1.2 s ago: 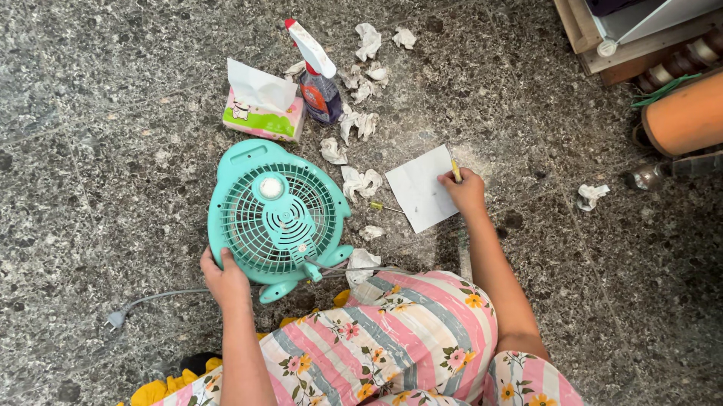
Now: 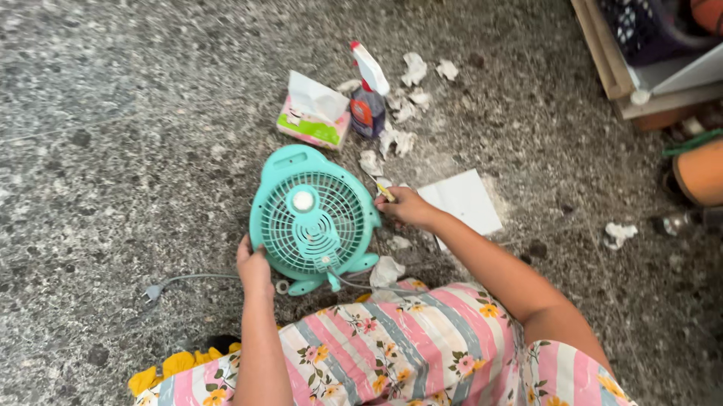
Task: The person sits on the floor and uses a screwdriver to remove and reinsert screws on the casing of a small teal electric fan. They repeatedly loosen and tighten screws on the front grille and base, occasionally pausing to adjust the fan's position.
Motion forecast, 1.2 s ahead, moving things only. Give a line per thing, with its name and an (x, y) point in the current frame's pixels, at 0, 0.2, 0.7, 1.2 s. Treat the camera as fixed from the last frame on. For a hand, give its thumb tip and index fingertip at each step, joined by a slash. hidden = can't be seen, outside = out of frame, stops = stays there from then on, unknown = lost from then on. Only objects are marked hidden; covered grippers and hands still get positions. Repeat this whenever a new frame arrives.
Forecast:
small teal electric fan: (313, 220) (312, 222) (296, 247) (281, 339)
yellow-handled screwdriver: (384, 191) (374, 185) (360, 192) (323, 280)
left hand: (259, 243)/(252, 232) (252, 240)/(253, 232) (251, 252)/(231, 239) (289, 329)/(247, 293)
right hand: (379, 206)/(377, 203) (366, 199)/(365, 198) (351, 208)/(345, 199) (312, 290)/(309, 284)

